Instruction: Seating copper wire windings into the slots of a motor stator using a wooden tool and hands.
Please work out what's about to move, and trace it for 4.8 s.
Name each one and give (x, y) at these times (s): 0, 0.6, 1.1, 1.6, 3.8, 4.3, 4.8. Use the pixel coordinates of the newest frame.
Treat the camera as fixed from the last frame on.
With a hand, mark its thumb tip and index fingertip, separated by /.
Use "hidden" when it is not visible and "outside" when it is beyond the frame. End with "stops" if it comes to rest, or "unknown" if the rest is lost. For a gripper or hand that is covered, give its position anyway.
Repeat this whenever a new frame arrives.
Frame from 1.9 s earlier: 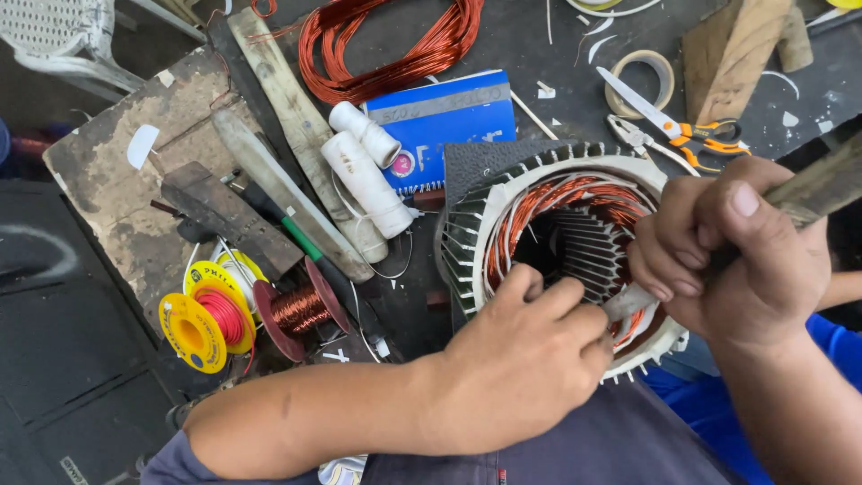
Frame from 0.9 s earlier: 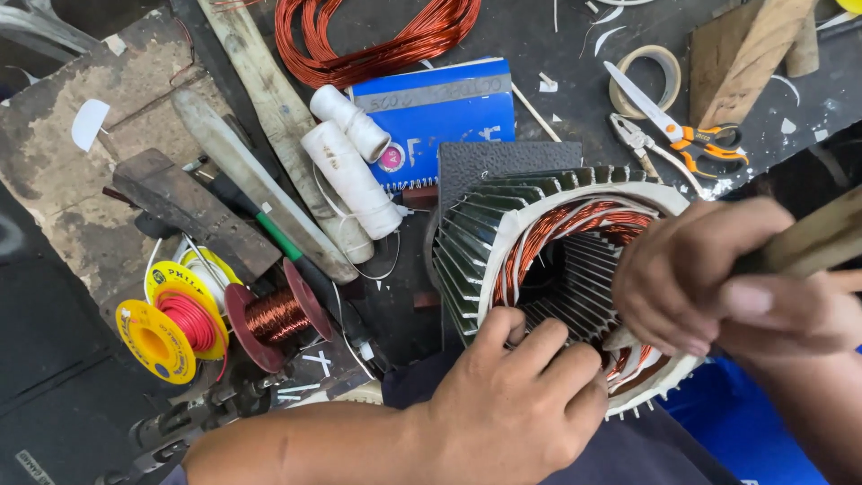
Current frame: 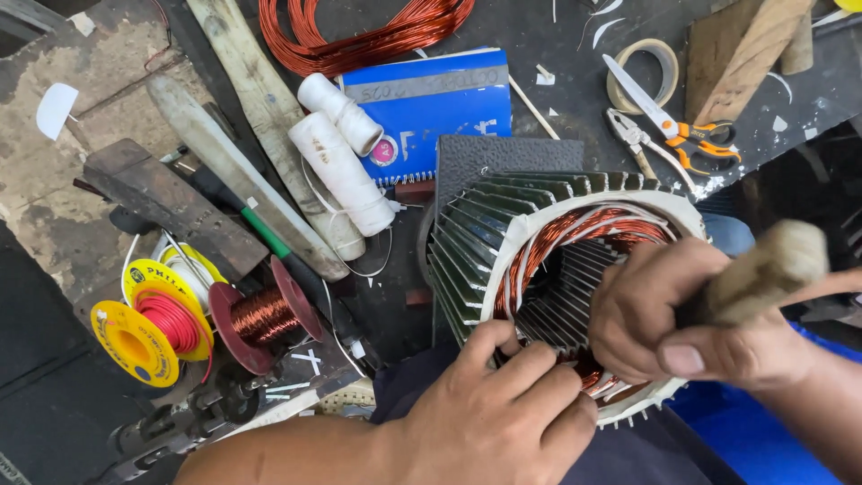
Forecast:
wooden winding stick: (741, 290) (817, 364) (807, 409) (821, 392) outside (738, 460) (725, 417)
left hand: (581, 395)/(578, 401) (585, 408)/(574, 417) (571, 430)/(558, 427) (563, 435)/(550, 428) (520, 401)/(514, 416) (526, 405)/(510, 402) (562, 442)/(535, 398)
right hand: (670, 364)/(692, 343) (721, 367)/(725, 390) outside/(834, 441) (786, 393)/(782, 411) outside outside (856, 457)/(847, 473)

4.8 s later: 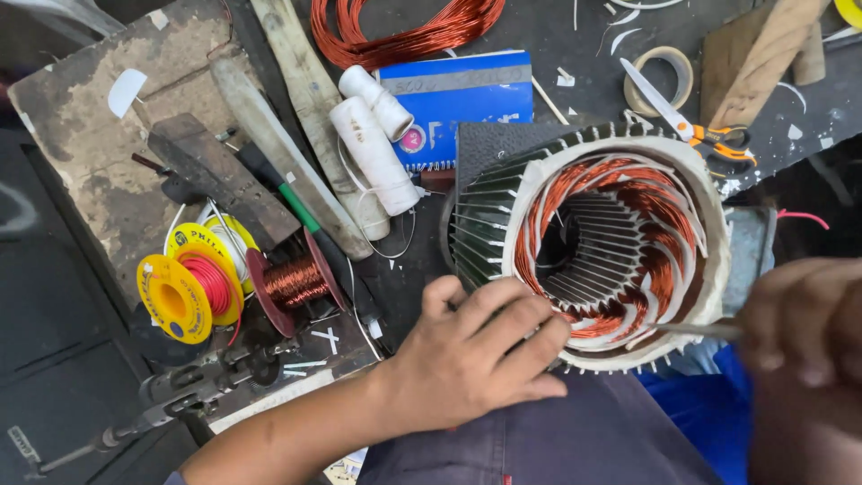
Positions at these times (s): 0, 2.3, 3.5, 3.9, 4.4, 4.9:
wooden winding stick: (734, 331) (801, 355) (692, 288) (740, 281) (758, 257) (619, 166)
left hand: (579, 377)/(555, 329) (600, 336)/(634, 306) (599, 340)/(593, 345) (589, 339)/(593, 347) (638, 323)/(614, 336) (557, 187)/(556, 204)
right hand: (853, 341)/(850, 377) outside/(860, 387) (682, 295)/(707, 312) (681, 295)/(693, 297) (702, 239)/(711, 226) (659, 181)/(608, 153)

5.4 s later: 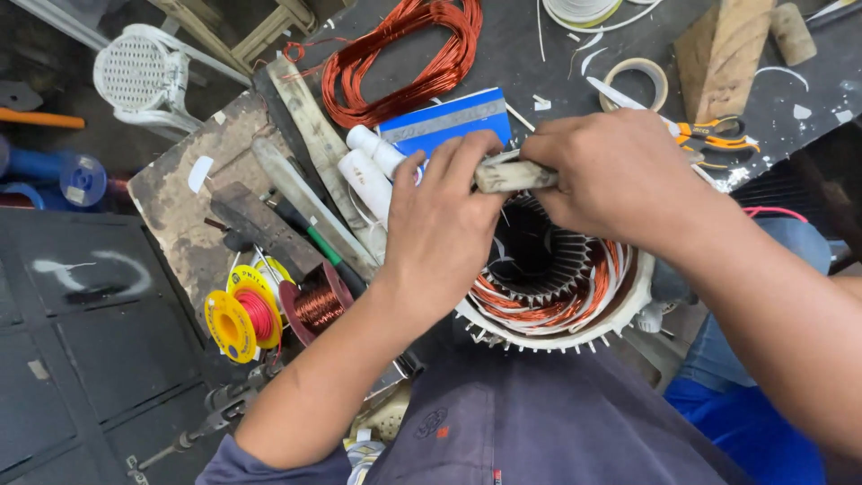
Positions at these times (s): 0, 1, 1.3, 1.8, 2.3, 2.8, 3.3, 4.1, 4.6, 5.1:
wooden winding stick: (523, 176) (535, 201) (531, 190) (553, 195) (621, 201) (630, 188) (639, 225) (648, 264) (635, 268) (642, 295)
left hand: (494, 192)/(513, 185) (499, 199)/(534, 181) (487, 209)/(534, 179) (499, 220)/(516, 191) (517, 208)/(561, 178) (538, 215)/(585, 170) (549, 228)/(606, 205) (568, 249)/(608, 239) (573, 254)/(579, 256) (556, 257)/(584, 252)
right hand: (556, 192)/(561, 175) (575, 177)/(560, 173) (569, 183)/(556, 176) (584, 190)/(550, 178) (611, 198)/(602, 172) (607, 189)/(610, 187) (649, 230)/(635, 208) (646, 275)/(636, 252) (653, 288)/(642, 267) (618, 293)/(625, 290)

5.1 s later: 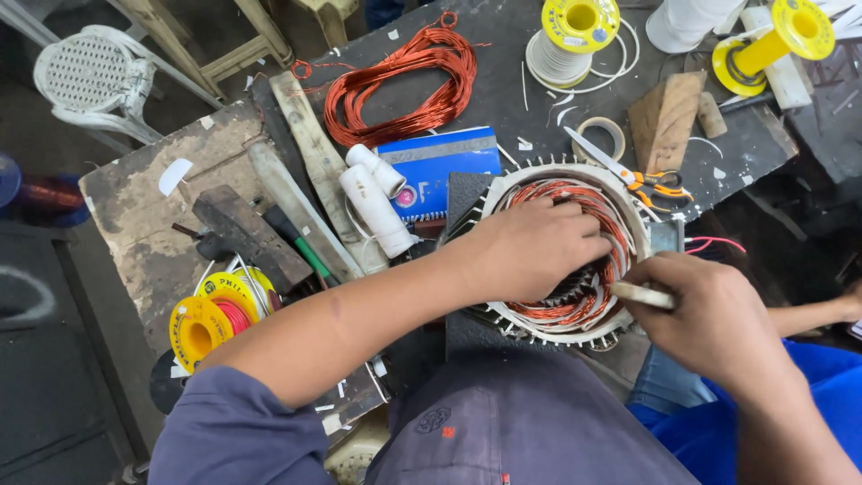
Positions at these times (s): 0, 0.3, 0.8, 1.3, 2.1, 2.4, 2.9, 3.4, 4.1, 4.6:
wooden winding stick: (644, 295) (630, 298) (637, 292) (636, 292) (621, 315) (627, 315) (629, 333) (652, 300) (590, 303) (573, 319)
left hand: (570, 260)/(594, 257) (586, 276)/(597, 272) (576, 275)/(614, 270) (568, 269)/(589, 278) (585, 285)/(609, 269) (587, 320)/(558, 314) (584, 327)/(570, 304) (576, 314)/(570, 323) (512, 303)/(515, 290) (520, 331)/(522, 319)
right hand: (623, 294)/(628, 292) (643, 313)/(628, 300) (620, 304)/(603, 281) (635, 307)/(624, 294) (638, 329)/(635, 314) (657, 307)/(598, 297) (673, 316)/(600, 313) (645, 308)/(621, 306) (607, 302)/(562, 296) (571, 318)/(567, 321)

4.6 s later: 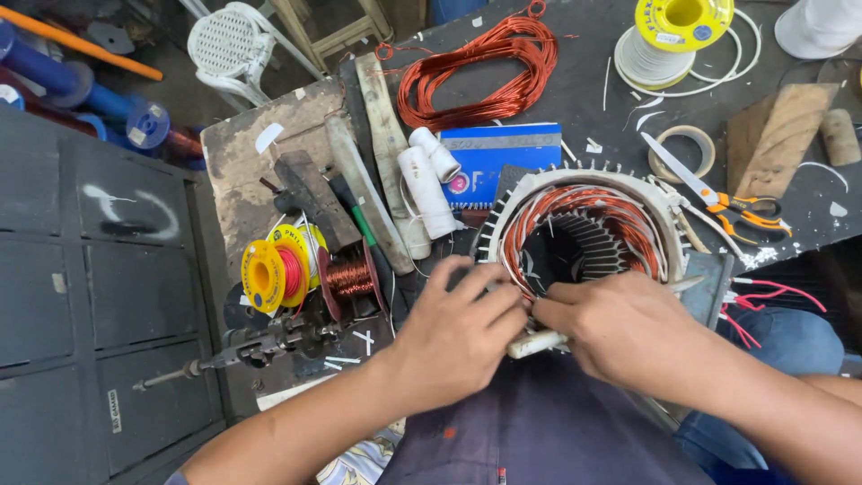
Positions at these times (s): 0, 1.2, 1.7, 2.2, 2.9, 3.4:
wooden winding stick: (579, 327) (631, 203) (653, 166) (783, 184) (667, 238) (632, 257)
finned motor stator with copper windings: (582, 259) (579, 270) (586, 264) (584, 266) (562, 287) (562, 287)
left hand: (510, 324)/(517, 314) (502, 243)/(494, 196) (513, 221)/(506, 188) (536, 199)/(511, 198) (500, 171)/(495, 184) (544, 420)/(520, 403)
right hand: (578, 327)/(572, 328) (548, 212)/(568, 226) (572, 167)/(595, 191) (809, 190)/(779, 178) (666, 265)/(675, 220) (627, 271)/(633, 234)

